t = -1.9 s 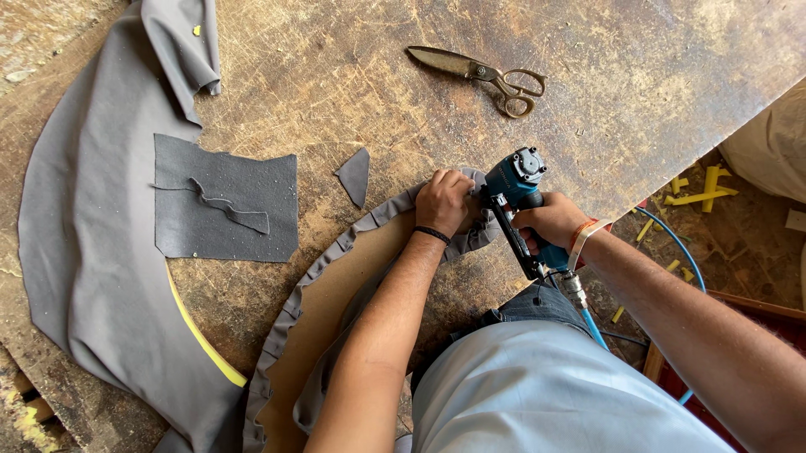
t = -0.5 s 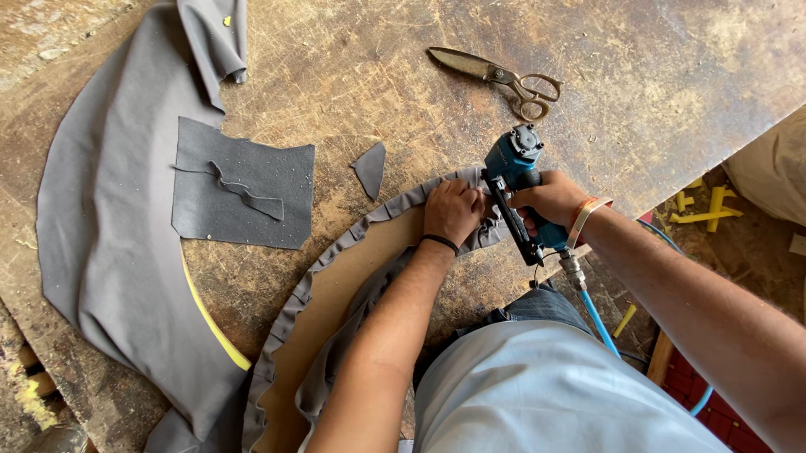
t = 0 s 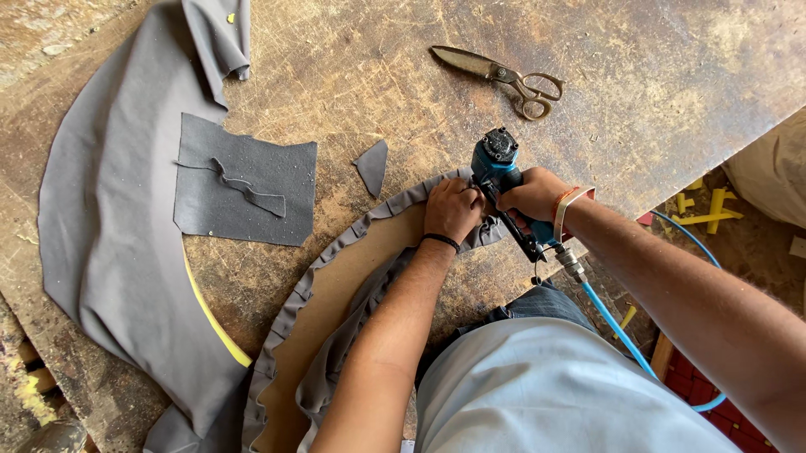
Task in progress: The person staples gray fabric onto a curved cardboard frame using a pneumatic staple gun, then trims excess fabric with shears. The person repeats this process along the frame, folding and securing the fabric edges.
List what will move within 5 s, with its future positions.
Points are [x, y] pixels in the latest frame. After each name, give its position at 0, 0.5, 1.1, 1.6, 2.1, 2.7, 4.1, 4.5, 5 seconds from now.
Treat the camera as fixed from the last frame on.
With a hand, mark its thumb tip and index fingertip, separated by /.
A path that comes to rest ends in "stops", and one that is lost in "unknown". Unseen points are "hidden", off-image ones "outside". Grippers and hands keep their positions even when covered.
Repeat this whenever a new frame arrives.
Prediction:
blue pneumatic staple gun: [506, 185] [586, 168] [543, 146] [517, 152] [500, 157] [517, 153] [492, 176] [551, 157] [531, 180]
curved cardboard frame with gray fabric: [334, 282] [318, 283] [300, 284] [287, 297] [284, 296] [289, 291] [286, 293] [282, 294] [278, 290]
left hand: [479, 193]/[471, 202] [494, 199]/[476, 208] [465, 174]/[454, 190] [458, 178]/[451, 184] [448, 181]/[440, 189] [481, 193]/[464, 191] [439, 192]/[441, 185] [442, 191]/[441, 184] [415, 280]/[407, 269]
right hand: [499, 205]/[507, 209] [569, 195]/[575, 186] [552, 174]/[558, 156] [534, 171]/[537, 153] [520, 173]/[525, 158] [533, 169]/[538, 159] [514, 189]/[521, 181] [564, 178]/[546, 145] [542, 196]/[519, 166]

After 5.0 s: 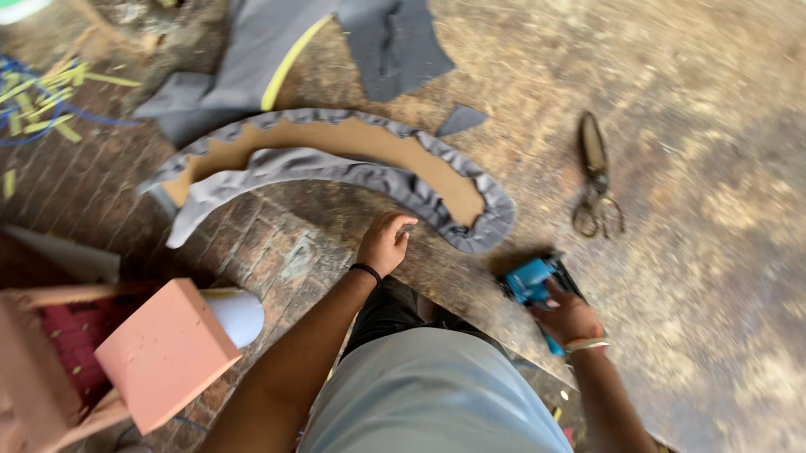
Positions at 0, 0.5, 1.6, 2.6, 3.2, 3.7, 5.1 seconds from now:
blue pneumatic staple gun: [539, 287] [525, 296] stops
large metal shears: [597, 180] [597, 180] [592, 187] [468, 205] [454, 202] [433, 187] [401, 166]
curved cardboard frame with gray fabric: [346, 145] [346, 145] [361, 152] [341, 139] [345, 137] [339, 134] [354, 124]
left hand: [406, 233]/[411, 222] [311, 185]/[305, 164] [400, 175]/[403, 160] [413, 163]/[413, 166] [413, 169]/[411, 169] [404, 153]/[402, 150] [309, 139]/[312, 125]
right hand: [532, 310]/[547, 280] [392, 238]/[401, 235] [558, 214]/[581, 212] [464, 220]/[488, 208] [443, 212]/[467, 196] [410, 192]/[432, 174] [379, 170]/[384, 145]

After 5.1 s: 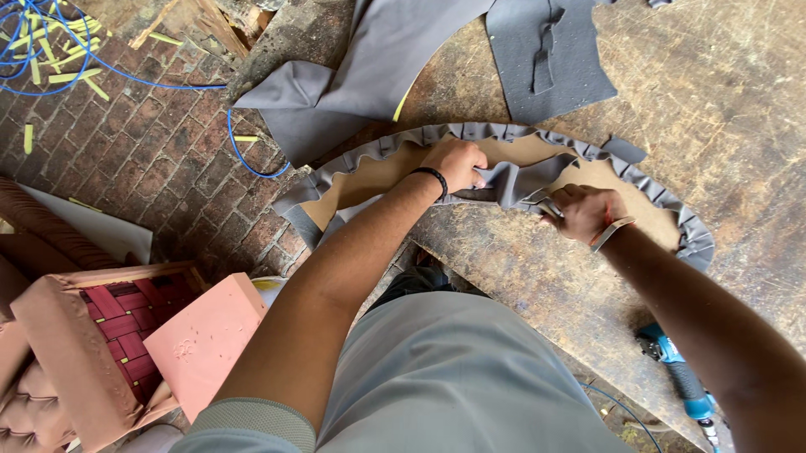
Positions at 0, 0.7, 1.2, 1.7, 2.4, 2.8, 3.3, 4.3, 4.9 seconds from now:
large metal shears: [542, 205] [507, 196] [479, 188] [458, 187] [413, 189] [394, 192] [385, 197] [486, 255] [492, 238]
curved cardboard frame with gray fabric: [504, 157] [501, 150] [495, 149] [494, 149] [496, 146] [494, 148] [485, 150] [612, 144] [609, 142]
gray fabric strip: [519, 180] [507, 171] [474, 158] [473, 151] [458, 146] [449, 143] [387, 131] [277, 206] [277, 206]
left hand: [482, 184]/[483, 166] [478, 182]/[479, 169] [407, 191]/[399, 170] [399, 182]/[401, 175] [389, 169]/[388, 163] [380, 155]/[380, 143] [258, 111]/[253, 98] [424, 214]/[409, 191] [410, 196]/[407, 185]
right hand: [546, 220]/[554, 193] [503, 213]/[521, 180] [495, 206]/[512, 178] [466, 195]/[477, 176] [427, 202]/[430, 176] [410, 203]/[416, 182] [402, 218]/[418, 208] [488, 302]/[499, 315] [511, 278]/[517, 287]

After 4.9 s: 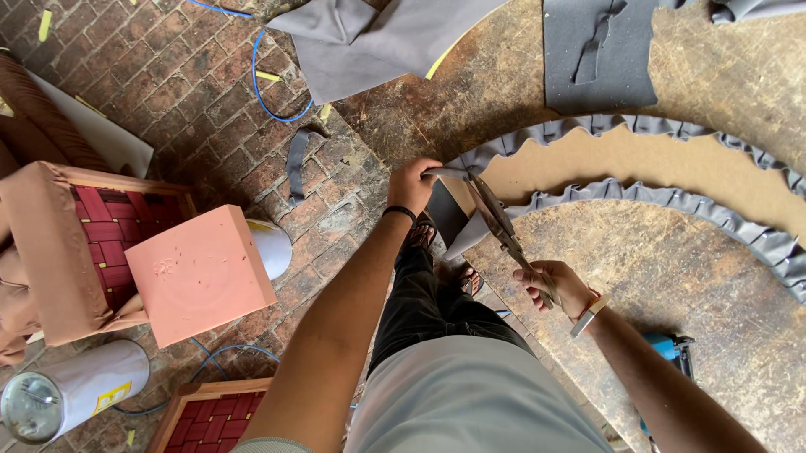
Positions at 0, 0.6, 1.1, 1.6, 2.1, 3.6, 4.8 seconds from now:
blue pneumatic staple gun: [670, 355] [670, 355] [670, 355] [670, 355] [670, 355] [609, 237] [661, 323]
large metal shears: [505, 234] [529, 154] [484, 62] [476, 95] stops
curved cardboard frame with gray fabric: [655, 161] [666, 148] [622, 132] [629, 126] [622, 138] [713, 179] [683, 189]
left hand: [438, 172]/[437, 161] [449, 172]/[441, 169] [437, 162]/[432, 150] [423, 160]/[428, 150] [442, 147]/[467, 161] [538, 237]/[525, 184] [512, 241]/[513, 193]
right hand: [518, 275]/[521, 286] [519, 185]/[522, 201] [467, 98]/[473, 81] [449, 157]/[441, 149] [458, 180]/[459, 172] [576, 270]/[585, 265] [613, 331]/[666, 327]

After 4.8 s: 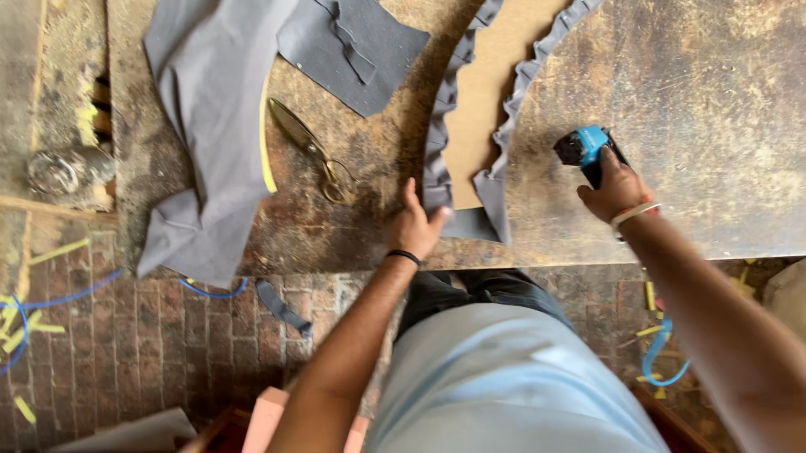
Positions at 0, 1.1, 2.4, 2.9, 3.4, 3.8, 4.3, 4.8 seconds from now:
blue pneumatic staple gun: [592, 154] [600, 183] [594, 184] [492, 229] [500, 222] [493, 203] [500, 207] [527, 223]
curved cardboard frame with gray fabric: [497, 57] [523, 35] [521, 67] [514, 71] [519, 63] [514, 53] [514, 57] [505, 70]
left hand: [443, 209]/[407, 179] [463, 213]/[454, 218] [465, 205]/[445, 207] [465, 200]/[447, 204] [464, 195]/[447, 201] [464, 194]/[447, 200] [461, 191]/[444, 199] [459, 189]/[447, 198]
right hand: [576, 188]/[606, 144] [476, 218]/[478, 218] [562, 207]/[615, 169] [486, 255]/[504, 252] [499, 247]/[515, 240] [490, 226]/[510, 225] [496, 235]/[514, 237] [519, 247]/[541, 250]

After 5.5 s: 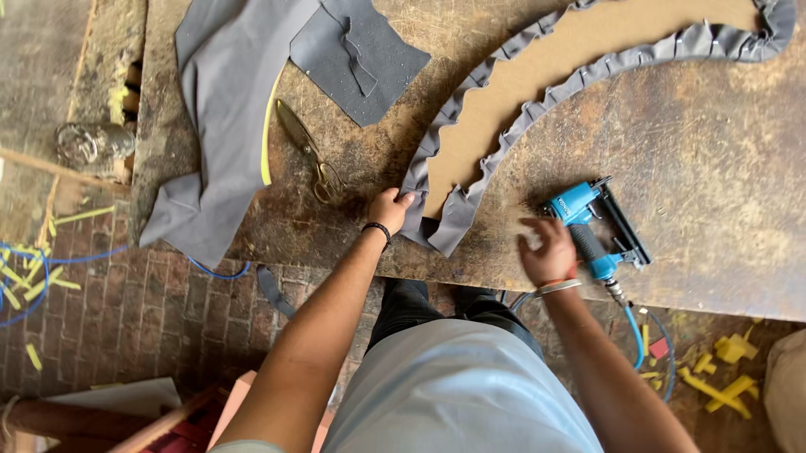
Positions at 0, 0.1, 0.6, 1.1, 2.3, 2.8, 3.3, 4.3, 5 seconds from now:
large metal shears: [311, 154] [311, 154] [299, 152] [328, 188] [435, 336] [444, 328] [437, 331] [400, 305] [395, 292]
curved cardboard frame with gray fabric: [554, 63] [559, 56] [554, 59] [502, 122] [483, 123] [489, 118] [454, 140] [463, 130] [463, 117]
left hand: [415, 194]/[404, 195] [416, 203]/[407, 201] [331, 166]/[291, 155] [348, 191]/[352, 181] [445, 252]/[437, 260] [444, 262]/[436, 268] [389, 295]/[383, 300] [359, 288]/[348, 293] [307, 280]/[294, 268]
right hand: [522, 238]/[525, 222] [500, 241]/[502, 224] [486, 234]/[487, 219] [414, 282]/[415, 270] [421, 353]/[406, 362] [418, 331]/[420, 349] [470, 331]/[470, 354] [430, 321]/[441, 330] [435, 307]/[450, 317]

